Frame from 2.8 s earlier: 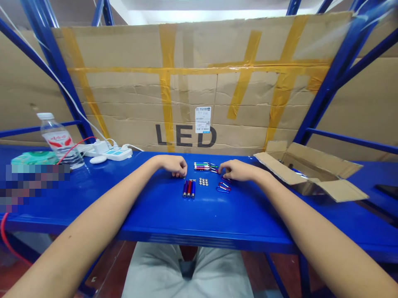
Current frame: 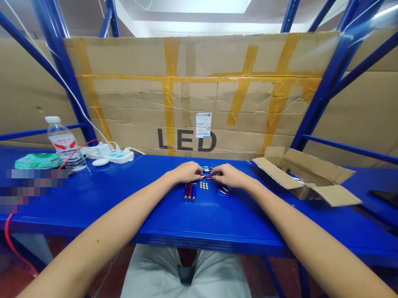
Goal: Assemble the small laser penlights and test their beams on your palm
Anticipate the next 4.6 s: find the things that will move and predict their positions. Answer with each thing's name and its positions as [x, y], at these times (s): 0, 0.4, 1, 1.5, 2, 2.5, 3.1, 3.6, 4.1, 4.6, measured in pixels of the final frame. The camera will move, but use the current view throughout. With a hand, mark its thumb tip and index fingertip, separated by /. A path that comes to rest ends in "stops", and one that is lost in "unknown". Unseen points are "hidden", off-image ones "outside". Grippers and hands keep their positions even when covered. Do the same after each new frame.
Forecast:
red penlight body: [205, 176] [207, 171] [205, 170] [203, 169] [201, 168] [202, 173] [201, 173] stops
left hand: [202, 177]/[201, 177] [207, 172]/[211, 173] [203, 171]/[205, 173] [204, 169]/[203, 175] [205, 171]/[204, 175] [202, 178]/[204, 179] [202, 178]/[205, 179] [199, 175]/[203, 176] [200, 177]/[207, 180] [202, 178]/[206, 181]

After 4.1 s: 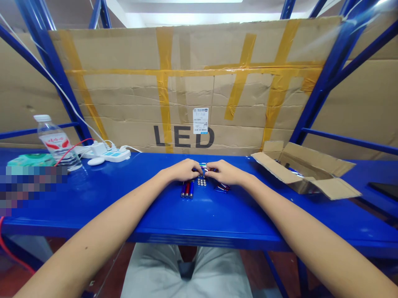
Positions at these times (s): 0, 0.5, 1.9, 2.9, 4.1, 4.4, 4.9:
red penlight body: [196, 170] [196, 170] [167, 178] [169, 182] [180, 189] stops
left hand: [198, 174]/[205, 176] [199, 175]/[204, 178] [178, 176]/[177, 175] [180, 182]/[178, 177] [187, 176]/[181, 173] [205, 167]/[207, 162] [203, 166]/[206, 165]
right hand: [206, 173]/[209, 177] [206, 174]/[211, 178] [211, 168]/[218, 171] [211, 170]/[219, 173] [210, 170]/[218, 173] [206, 168]/[212, 170] [206, 170]/[200, 166]

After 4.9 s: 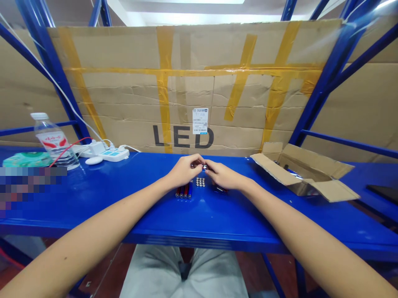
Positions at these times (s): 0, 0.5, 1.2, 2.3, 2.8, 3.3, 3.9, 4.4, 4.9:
red carabiner clip: [208, 167] [204, 163] [206, 162] [229, 178] [227, 181] [227, 183] stops
left hand: [201, 167]/[205, 166] [199, 164]/[202, 164] [201, 166]/[205, 166] [176, 171]/[180, 171] [178, 172]/[179, 172] [179, 171]/[182, 172] [177, 175]/[181, 178] [178, 179]/[180, 179] [187, 166]/[190, 167]
right hand: [205, 171]/[199, 167] [206, 168]/[198, 155] [205, 165]/[200, 160] [231, 180]/[230, 178] [233, 179]/[229, 181] [230, 180]/[227, 182] [230, 181]/[227, 182] [227, 180]/[227, 181] [224, 171]/[219, 172]

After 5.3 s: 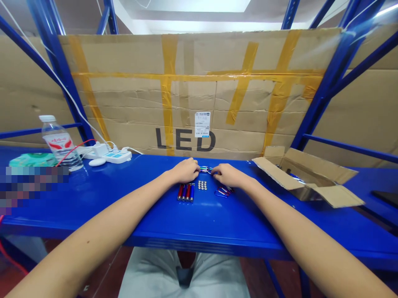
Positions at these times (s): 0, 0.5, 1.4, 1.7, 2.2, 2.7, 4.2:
right hand: [216, 175]/[211, 177] [212, 176]/[210, 175] [210, 171]/[204, 168] [212, 172]/[208, 172] [214, 175]/[212, 175] [209, 170]/[209, 171] [208, 172]/[206, 173]

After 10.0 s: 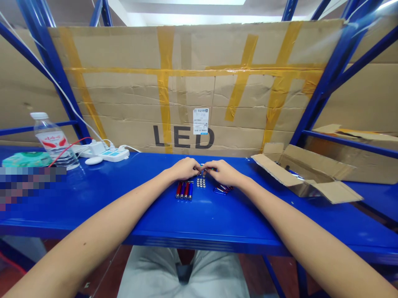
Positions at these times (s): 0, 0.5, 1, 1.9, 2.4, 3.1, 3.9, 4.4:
blue penlight body: hidden hidden hidden [172, 173] [169, 188] [174, 192] stops
blue carabiner clip: hidden hidden hidden [214, 168] [214, 168] [210, 166] [205, 165] [206, 164]
left hand: [198, 172]/[201, 174] [199, 175]/[200, 177] [201, 172]/[201, 174] [178, 171]/[176, 170] [174, 184]/[175, 178] [185, 173]/[183, 170] [199, 167]/[203, 165] [201, 170]/[205, 167]
right hand: [209, 170]/[198, 171] [210, 170]/[199, 171] [210, 170]/[199, 170] [214, 167]/[206, 169] [214, 168]/[206, 169] [211, 166]/[206, 164] [204, 170]/[197, 165] [206, 169]/[203, 168]

